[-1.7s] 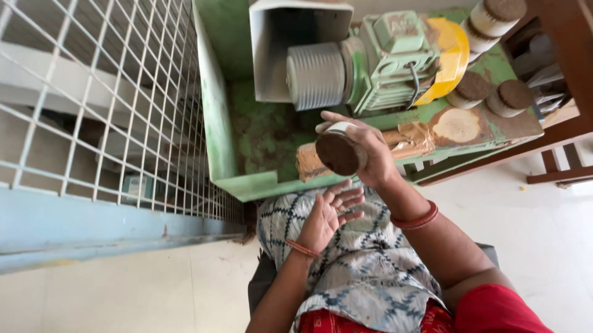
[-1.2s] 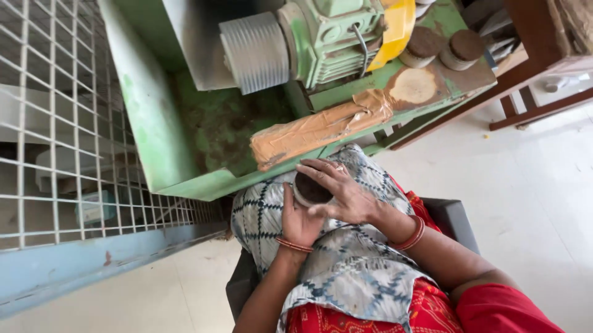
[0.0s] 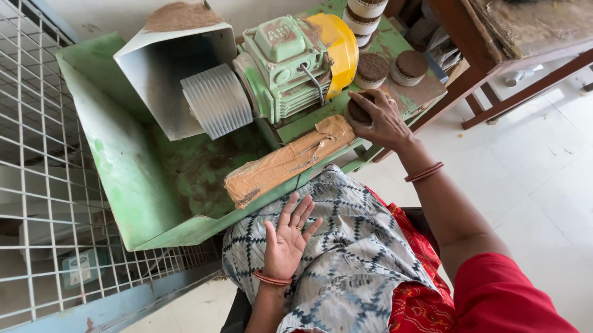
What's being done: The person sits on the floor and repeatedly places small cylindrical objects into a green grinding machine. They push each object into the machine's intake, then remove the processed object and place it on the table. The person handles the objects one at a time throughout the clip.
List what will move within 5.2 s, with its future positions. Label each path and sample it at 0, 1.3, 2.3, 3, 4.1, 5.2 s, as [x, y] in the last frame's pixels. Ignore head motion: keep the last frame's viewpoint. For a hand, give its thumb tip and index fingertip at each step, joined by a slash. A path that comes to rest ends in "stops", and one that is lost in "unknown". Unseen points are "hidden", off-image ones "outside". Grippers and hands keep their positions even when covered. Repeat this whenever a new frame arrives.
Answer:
brown bristle bundle with white band: [363, 107] [291, 134] [196, 90] [204, 101] [370, 110] [424, 63]
left hand: [263, 220]/[297, 194] [264, 224]/[298, 202] [255, 227]/[288, 203] [255, 225]/[288, 201] stops
right hand: [353, 127]/[353, 91] [286, 145]/[285, 114] [189, 109]/[179, 77] [202, 120]/[191, 87] [355, 123]/[364, 90] [361, 90]/[400, 67]

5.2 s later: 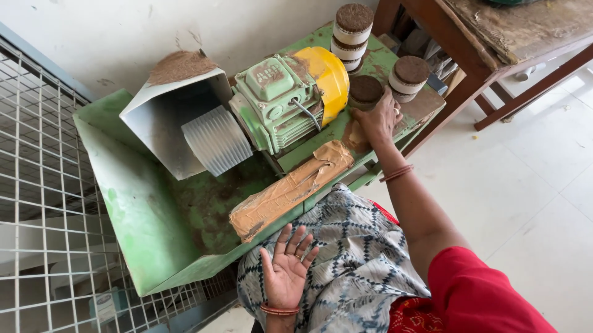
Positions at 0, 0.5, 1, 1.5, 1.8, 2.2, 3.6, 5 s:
brown bristle bundle with white band: [365, 93] [390, 113] [333, 134] [193, 135] [214, 179] [204, 166] [215, 162] [193, 133]
left hand: [259, 250]/[289, 227] [260, 251]/[290, 228] [259, 260]/[286, 236] [270, 268]/[294, 240] [278, 273]/[299, 243] outside [338, 278]/[333, 251] [344, 283]/[329, 260]
right hand: [351, 111]/[387, 85] [389, 126]/[396, 101] [359, 108]/[327, 103] [186, 149]/[173, 125] [207, 186]/[192, 165] [197, 175]/[182, 155] [204, 165]/[189, 145] [185, 145]/[171, 122]

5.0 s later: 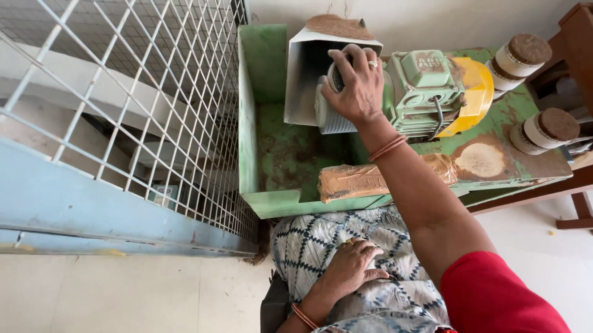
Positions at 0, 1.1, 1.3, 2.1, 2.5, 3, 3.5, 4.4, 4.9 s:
brown bristle bundle with white band: [345, 75] [352, 96] [342, 79] [342, 127] [346, 75] [350, 82] [352, 126] [342, 83] [355, 91]
right hand: [326, 83]/[332, 57] [332, 104]/[335, 78] [323, 87]/[329, 61] [326, 131]/[329, 105] [327, 86]/[333, 59] [332, 89]/[338, 63] [336, 128]/[339, 102] [327, 91]/[331, 63] [335, 97]/[339, 71]

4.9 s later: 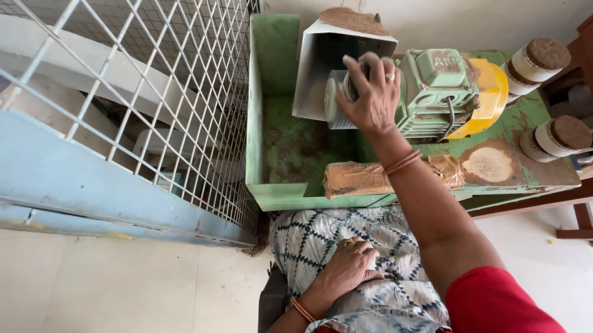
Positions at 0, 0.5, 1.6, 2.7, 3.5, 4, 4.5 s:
brown bristle bundle with white band: [359, 85] [345, 126] [349, 117] [353, 223] [491, 153] [483, 156] [416, 145]
left hand: [383, 279]/[373, 258] [385, 279]/[374, 257] [386, 277]/[374, 255] [323, 214]/[352, 204] [344, 223]/[382, 216] [349, 228]/[384, 220] [346, 232]/[382, 226]
right hand: [339, 90]/[344, 64] [330, 130]/[329, 104] [332, 119]/[334, 94] [376, 203]/[349, 192] [476, 153]/[492, 130] [467, 161]/[487, 137] [399, 153]/[414, 126]

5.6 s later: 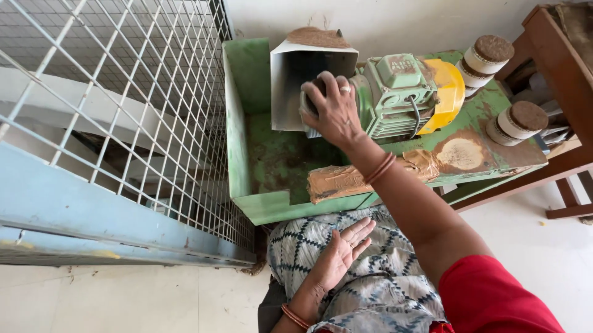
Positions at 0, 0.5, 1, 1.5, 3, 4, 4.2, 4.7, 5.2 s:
brown bristle bundle with white band: [317, 100] [318, 87] [322, 91] [323, 125] [509, 156] [529, 139] stops
brown bristle bundle with white band: [489, 55] [489, 55] [489, 55] [489, 55] [489, 55] [543, 72] [512, 100] [341, 109] [342, 128]
left hand: [332, 230]/[369, 220] [333, 231]/[370, 221] [338, 232]/[373, 223] [341, 233]/[376, 225] [351, 230]/[379, 227] [342, 235]/[373, 231] [347, 235]/[379, 229] [352, 237]/[385, 229] [347, 240]/[384, 232]
right hand: [306, 113]/[306, 86] [305, 99]/[308, 72] [307, 104]/[312, 78] [309, 137]/[311, 111] [481, 160]/[551, 130] [544, 77]/[560, 58] [559, 95]/[538, 70] [329, 118]/[332, 91] [324, 131]/[326, 109]

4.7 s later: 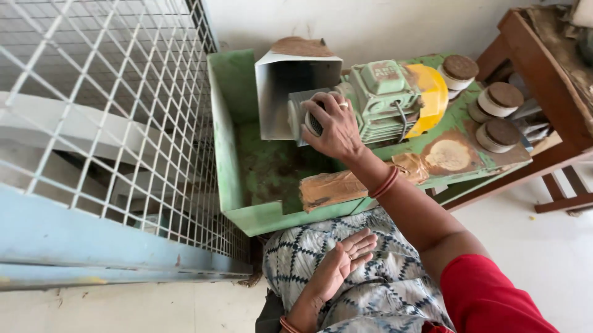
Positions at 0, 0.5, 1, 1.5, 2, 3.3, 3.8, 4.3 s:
brown bristle bundle with white band: [319, 117] [322, 136] [307, 115] [303, 97] [308, 94] [310, 91] [316, 120] [322, 139]
left hand: [334, 242]/[367, 232] [330, 245]/[366, 235] [329, 245]/[366, 235] [332, 248]/[367, 238] [334, 249]/[369, 240] [339, 252]/[371, 241] [341, 251]/[372, 240] [344, 251]/[376, 242]
right hand: [307, 127]/[308, 101] [302, 140]/[302, 118] [290, 122]/[292, 98] [287, 105]/[288, 83] [290, 101]/[292, 78] [292, 99]/[293, 76] [294, 127]/[295, 106] [303, 141]/[302, 119]

